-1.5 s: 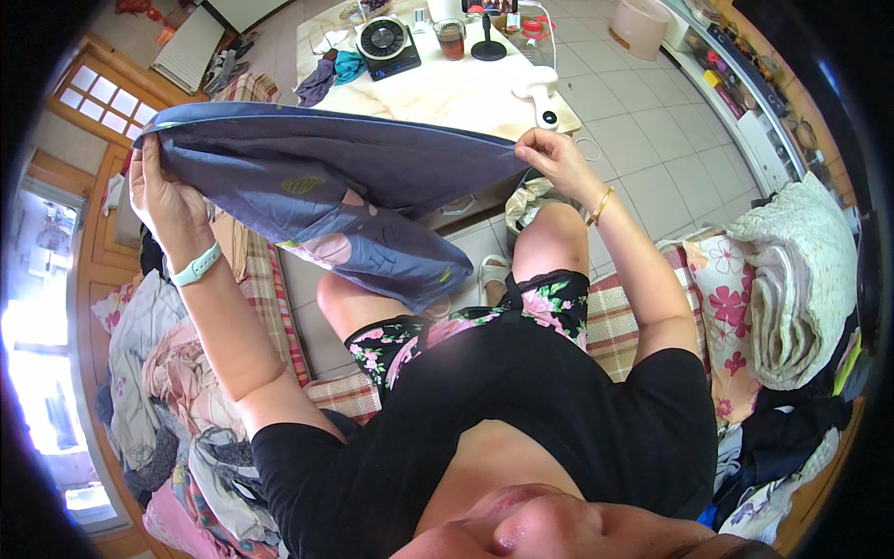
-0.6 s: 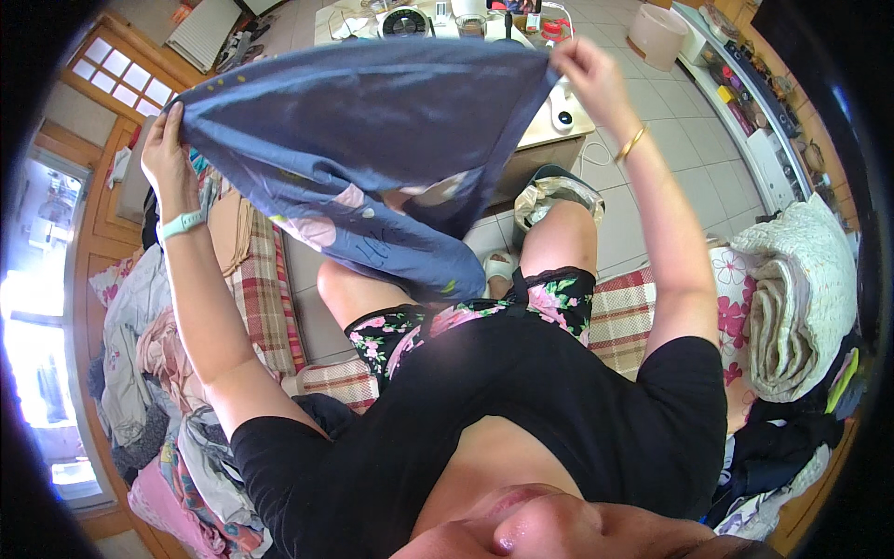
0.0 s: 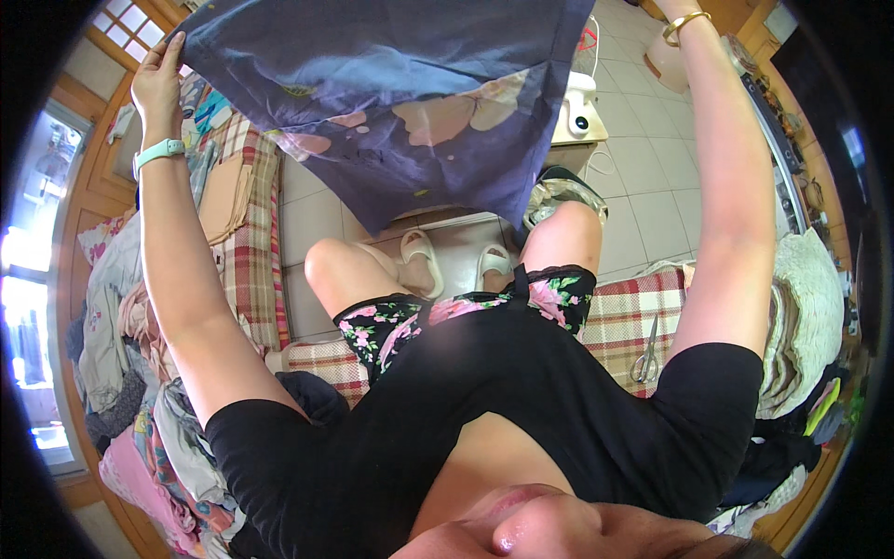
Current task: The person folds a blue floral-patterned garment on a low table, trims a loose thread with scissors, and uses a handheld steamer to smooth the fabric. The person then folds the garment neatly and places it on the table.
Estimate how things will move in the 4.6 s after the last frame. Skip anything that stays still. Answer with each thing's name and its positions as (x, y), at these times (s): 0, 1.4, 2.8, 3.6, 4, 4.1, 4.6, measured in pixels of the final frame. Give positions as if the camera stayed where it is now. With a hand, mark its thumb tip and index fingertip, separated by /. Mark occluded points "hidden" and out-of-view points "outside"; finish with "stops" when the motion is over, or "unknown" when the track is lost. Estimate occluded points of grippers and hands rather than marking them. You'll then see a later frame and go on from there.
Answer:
blue floral cloth: (398, 91) (415, 103) (361, 268) (376, 271) (382, 284) (382, 285) (383, 268)
left hand: (182, 37)/(179, 37) (214, 71)/(213, 71) (239, 307)/(240, 305) (319, 265)/(307, 249) (360, 247)/(340, 226) stops
right hand: outside outside (406, 165)/(408, 161) (376, 190)/(374, 182) (358, 228)/(356, 225) (355, 229)/(355, 226) (463, 175)/(467, 175)

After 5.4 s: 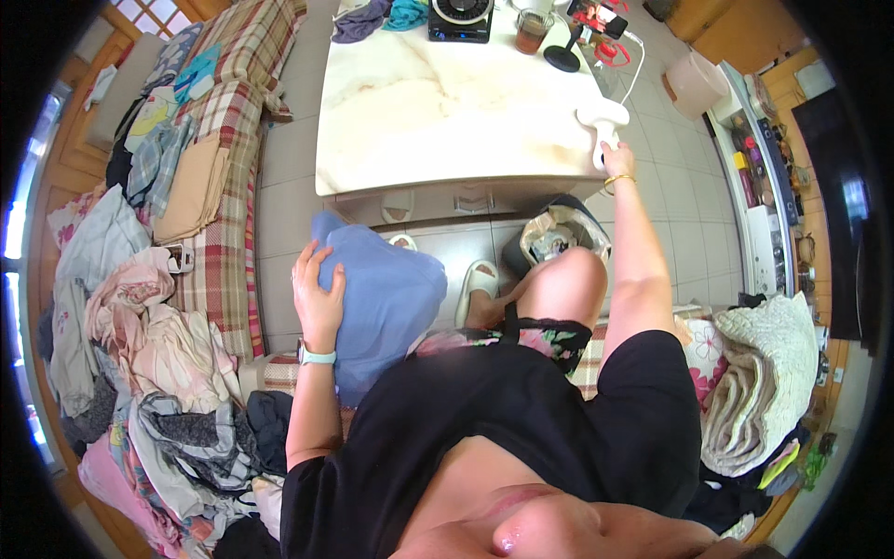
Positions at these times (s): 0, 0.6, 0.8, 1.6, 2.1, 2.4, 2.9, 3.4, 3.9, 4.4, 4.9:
blue floral cloth: (380, 296) (386, 296) (388, 303) (383, 321) (384, 319) (383, 320) (382, 326) (384, 329) (378, 321) stops
white handheld lint roller: (603, 126) (521, 145) (426, 190) (358, 250) (363, 229) (354, 236) (343, 267) (337, 265) (347, 240) (355, 242) (360, 246)
left hand: (335, 271)/(327, 254) (352, 267)/(332, 250) (355, 267)/(330, 249) (363, 282)/(308, 263) (364, 284)/(308, 264) (364, 283)/(308, 263) (365, 289)/(307, 270) (368, 301)/(309, 279) stops
right hand: (597, 142)/(612, 145) (524, 142)/(508, 147) (445, 187)/(421, 198) (378, 259)/(383, 264) (370, 243)/(383, 247) (366, 251)/(381, 253) (363, 275)/(380, 283) (353, 284)/(371, 282) (365, 247)/(378, 255) (372, 250)/(385, 257) (380, 258)/(385, 260)

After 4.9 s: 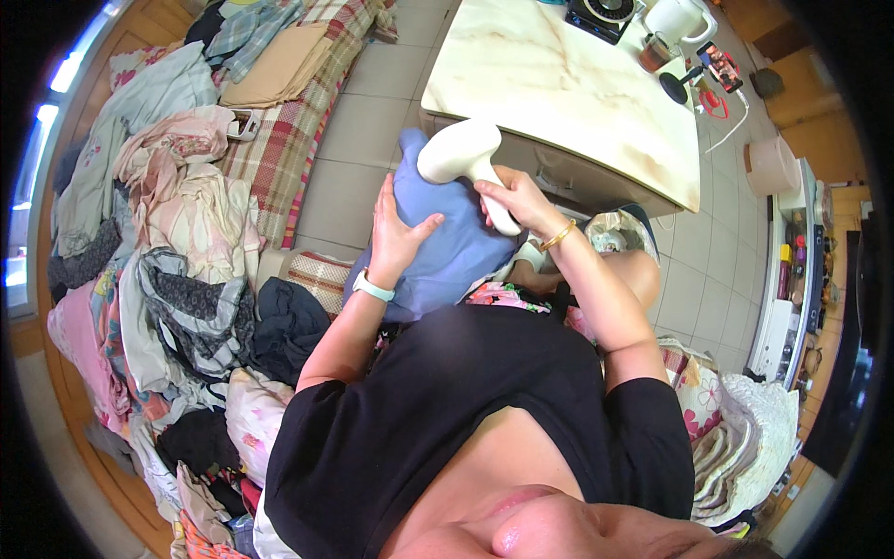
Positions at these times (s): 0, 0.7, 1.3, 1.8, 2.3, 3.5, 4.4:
blue floral cloth: (444, 245) (427, 223) (422, 217) (435, 224) (436, 225) (438, 226) (455, 204)
white handheld lint roller: (467, 161) (499, 220) (468, 249) (584, 190) (673, 170) (678, 157) (676, 156)
left hand: (438, 216)/(386, 175) (378, 221)/(390, 226) (373, 234)/(388, 240) (367, 222)/(377, 222) (382, 169)/(393, 175) (391, 170)/(399, 171) (433, 175)/(434, 162)
right hand: (477, 181)/(478, 186) (512, 248)/(515, 236) (487, 274)/(490, 256) (580, 213)/(581, 212) (676, 183)/(662, 181) (670, 165)/(680, 169) (506, 158)/(502, 149)

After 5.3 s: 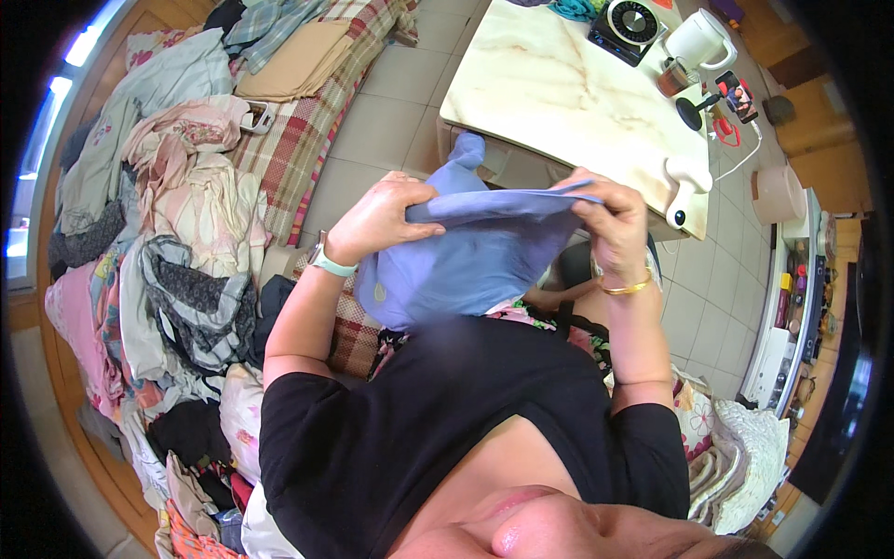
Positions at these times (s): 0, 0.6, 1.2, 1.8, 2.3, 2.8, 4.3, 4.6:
blue floral cloth: (468, 245) (480, 263) (545, 196) (613, 123) (481, 113) (542, 181) (606, 100) (620, 96)
left hand: (437, 233)/(432, 207) (358, 239)/(354, 227) unknown
right hand: (568, 208)/(561, 201) (673, 244)/(668, 226) unknown

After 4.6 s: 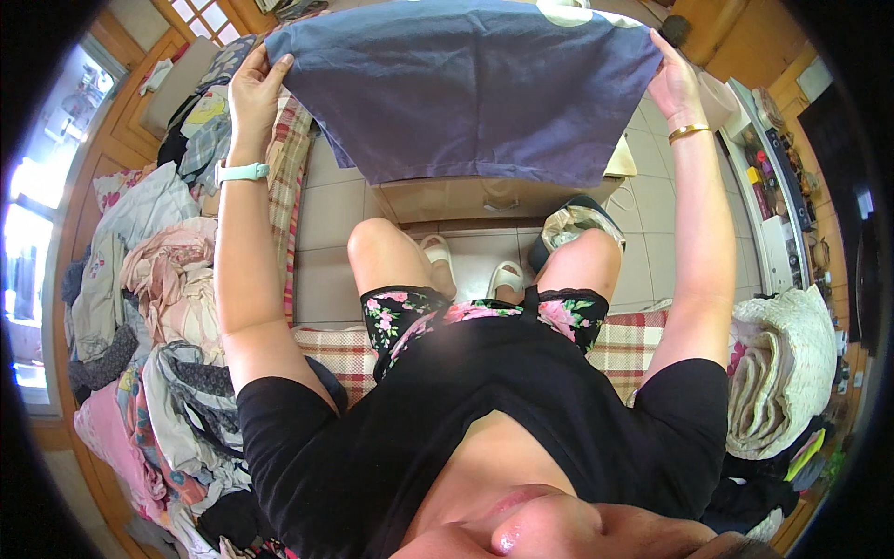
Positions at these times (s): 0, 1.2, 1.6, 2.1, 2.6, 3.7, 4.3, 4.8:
blue floral cloth: (468, 91) (466, 125) (457, 119) (459, 132) stops
left hand: (290, 52)/(286, 37) (304, 61)/(311, 64) (343, 64)/(335, 64) (430, 143)/(428, 119) (380, 191)/(372, 164) (372, 190)/(372, 197) (368, 182)/(371, 188) (367, 183)/(368, 186)
right hand: (653, 34)/(637, 28) (612, 65)/(610, 58) (540, 56)/(550, 49) (497, 148)/(499, 128) (554, 192)/(553, 164) (560, 173)/(563, 185) (563, 175)/(567, 184) (565, 181)/(568, 185)

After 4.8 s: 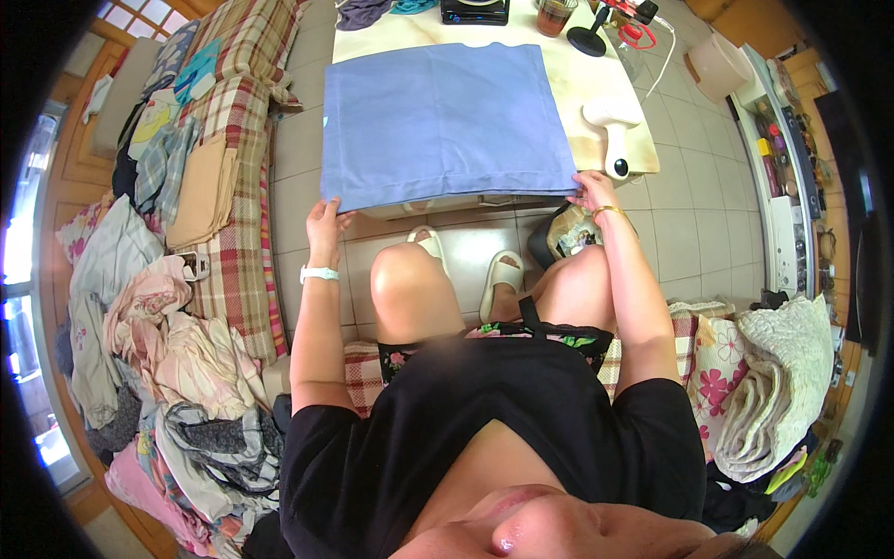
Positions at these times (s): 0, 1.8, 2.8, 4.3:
blue floral cloth: (444, 126) (435, 92) (460, 127) (451, 132)
left hand: (336, 197)/(339, 198) (157, 84)/(171, 76) (339, 188)/(340, 195) (360, 115)/(336, 98)
right hand: (574, 174)/(576, 178) (695, 8)/outside (589, 169)/(592, 159) (528, 85)/(543, 67)

